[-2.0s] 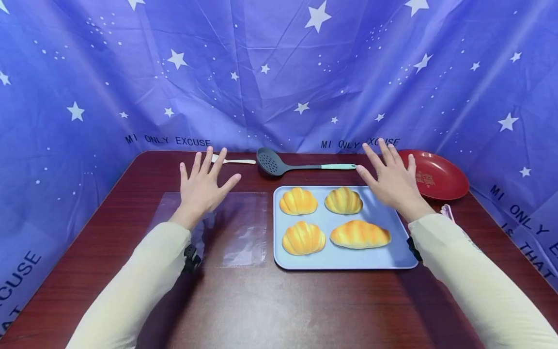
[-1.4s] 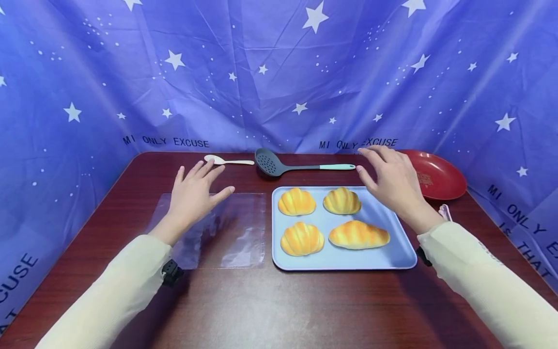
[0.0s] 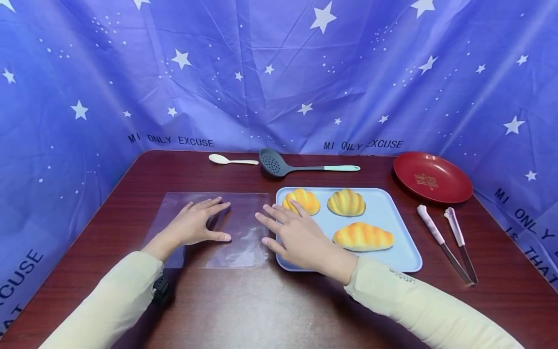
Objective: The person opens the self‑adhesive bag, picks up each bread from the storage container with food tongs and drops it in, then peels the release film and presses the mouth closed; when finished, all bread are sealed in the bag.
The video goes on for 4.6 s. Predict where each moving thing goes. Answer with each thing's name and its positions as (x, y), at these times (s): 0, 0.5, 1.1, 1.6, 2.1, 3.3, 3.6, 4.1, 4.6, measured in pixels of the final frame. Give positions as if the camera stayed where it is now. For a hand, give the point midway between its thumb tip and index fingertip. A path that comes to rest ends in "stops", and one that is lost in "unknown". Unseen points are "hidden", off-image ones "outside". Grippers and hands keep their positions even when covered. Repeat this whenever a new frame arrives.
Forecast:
clear plastic bag: (211, 229) (211, 226) (210, 226) (210, 226) (210, 225) (210, 218) (210, 216) (210, 213) (209, 211)
left hand: (233, 221) (232, 223) (232, 223) (235, 227) (232, 223) (228, 219) (226, 217) (222, 217) (224, 211)
right hand: (262, 229) (259, 242) (260, 245) (261, 246) (260, 246) (262, 244) stops

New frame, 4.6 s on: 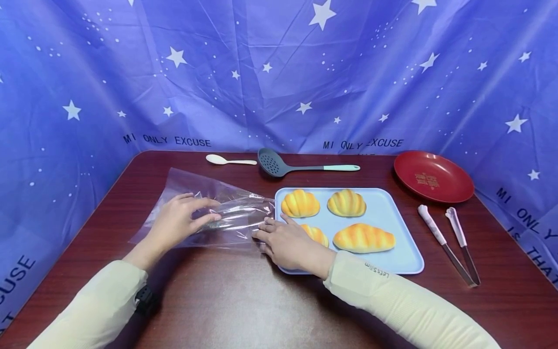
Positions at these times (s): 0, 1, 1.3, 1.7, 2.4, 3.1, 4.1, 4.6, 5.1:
right hand: (260, 242) (262, 241) (263, 241) (267, 238) (280, 218) (328, 191) (437, 189) (462, 218) (459, 238)

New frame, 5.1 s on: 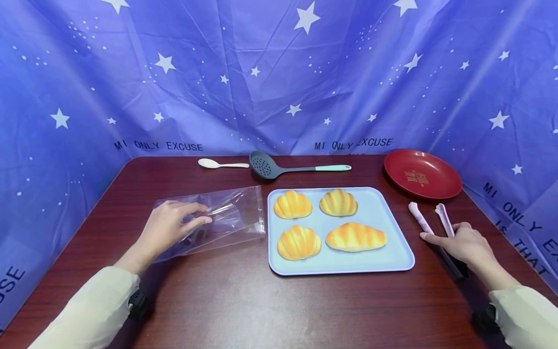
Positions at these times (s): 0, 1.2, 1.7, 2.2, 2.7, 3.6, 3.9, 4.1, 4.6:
pink-tipped food tongs: (442, 239) (438, 210) (423, 225) (410, 230) (408, 232) (409, 227) (408, 218) (400, 212) (353, 200)
long croissant bread: (357, 237) (357, 237) (357, 237) (357, 237) (355, 236) (355, 227) (352, 216) (345, 210) (306, 202)
right hand: (449, 234) (437, 212) (415, 230) (403, 237) (401, 239) (404, 233) (400, 224) (393, 218) (350, 204)

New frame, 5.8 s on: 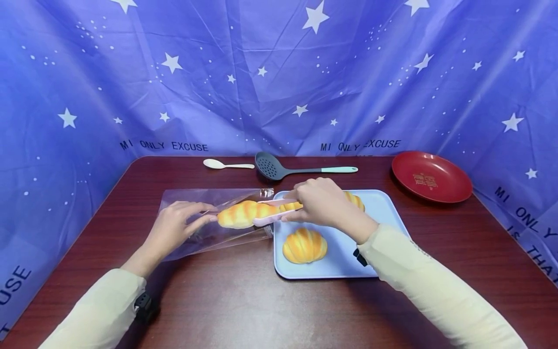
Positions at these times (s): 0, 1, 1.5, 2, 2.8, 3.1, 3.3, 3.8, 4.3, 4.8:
clear plastic bag: (212, 221) (212, 221) (210, 220) (209, 218) (202, 216) (208, 216) (209, 213) (208, 216) (209, 222) (208, 222)
pink-tipped food tongs: (290, 208) (269, 213) (260, 215) (254, 218) (251, 217) (251, 217) (249, 217) (250, 214) (244, 220) (248, 216)
long croissant bread: (248, 214) (231, 222) (220, 227) (217, 226) (215, 224) (216, 226) (215, 224) (214, 223) (209, 230) (211, 229)
right hand: (287, 212) (267, 215) (255, 220) (254, 222) (250, 222) (255, 224) (252, 222) (252, 221) (244, 224) (248, 220)

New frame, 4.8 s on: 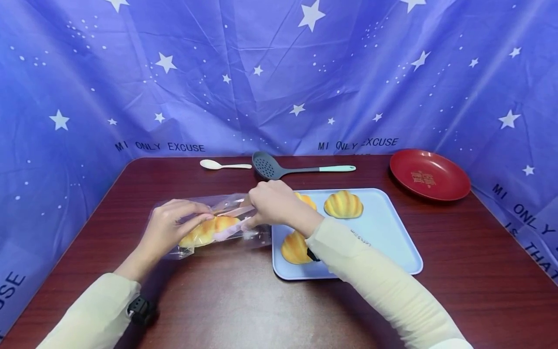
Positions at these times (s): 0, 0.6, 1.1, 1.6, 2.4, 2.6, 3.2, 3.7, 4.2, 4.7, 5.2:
pink-tipped food tongs: (246, 217) (242, 220) (276, 205) (318, 194) (374, 192) (385, 195) (394, 201) (392, 201) (390, 201) (389, 198) (374, 188)
round darker croissant bread: (343, 205) (343, 205) (343, 205) (343, 205) (343, 205) (343, 205) (343, 205) (343, 205) (344, 204) (343, 202) (324, 191)
right hand: (246, 221) (242, 224) (272, 208) (313, 196) (371, 194) (383, 197) (390, 203) (388, 203) (386, 201) (386, 199) (371, 189)

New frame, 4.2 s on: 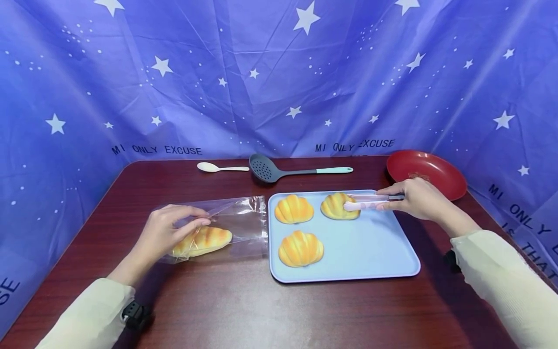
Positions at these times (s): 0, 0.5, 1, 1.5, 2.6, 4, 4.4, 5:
pink-tipped food tongs: (386, 202) (386, 200) (371, 190) (324, 195) (260, 209) (244, 209) (243, 207) (242, 205)
round darker croissant bread: (340, 206) (339, 204) (320, 193) (277, 202) (225, 213) (212, 215) stops
left hand: (211, 221) (211, 220) (212, 220) (209, 220) (212, 214) (214, 208) (212, 207) (210, 206)
right hand: (383, 202) (383, 200) (367, 190) (321, 197) (260, 208) (241, 211) (243, 214) (241, 204)

